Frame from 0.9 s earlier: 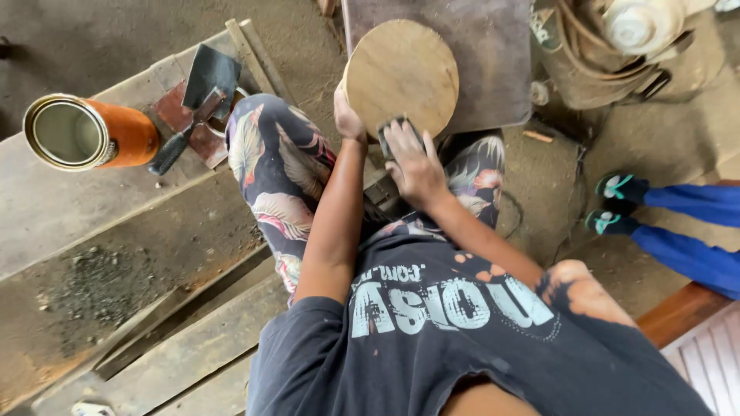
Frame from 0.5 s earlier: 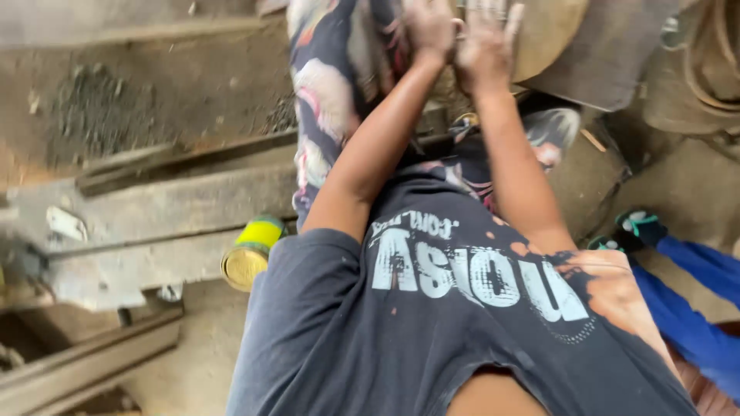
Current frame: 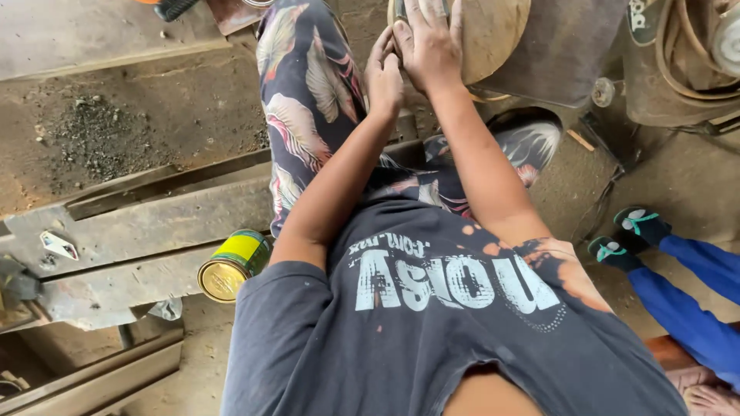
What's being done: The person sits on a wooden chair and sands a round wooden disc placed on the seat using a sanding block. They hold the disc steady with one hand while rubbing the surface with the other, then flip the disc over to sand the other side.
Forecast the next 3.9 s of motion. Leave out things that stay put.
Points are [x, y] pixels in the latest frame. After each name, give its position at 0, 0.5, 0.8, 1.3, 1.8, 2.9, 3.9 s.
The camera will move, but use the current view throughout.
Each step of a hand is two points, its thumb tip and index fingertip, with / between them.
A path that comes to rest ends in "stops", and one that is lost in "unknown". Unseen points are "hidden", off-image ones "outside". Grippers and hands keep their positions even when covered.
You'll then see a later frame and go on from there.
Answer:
small dark sanding block: [405, 12] outside [429, 79] [429, 80] [414, 61] hidden hidden
flat dark metal scraper blade: outside outside outside outside hidden [461, 78] outside
left hand: [393, 53]/[393, 25] [394, 63]/[396, 31] [378, 37]/[393, 34] [360, 37]/[388, 38] outside outside outside/[395, 0]
right hand: [395, 23]/outside [404, 14]/outside [412, 105]/[420, 72] [419, 108]/[423, 74] [404, 86]/[409, 53] [463, 97]/[445, 74] [456, 7]/outside

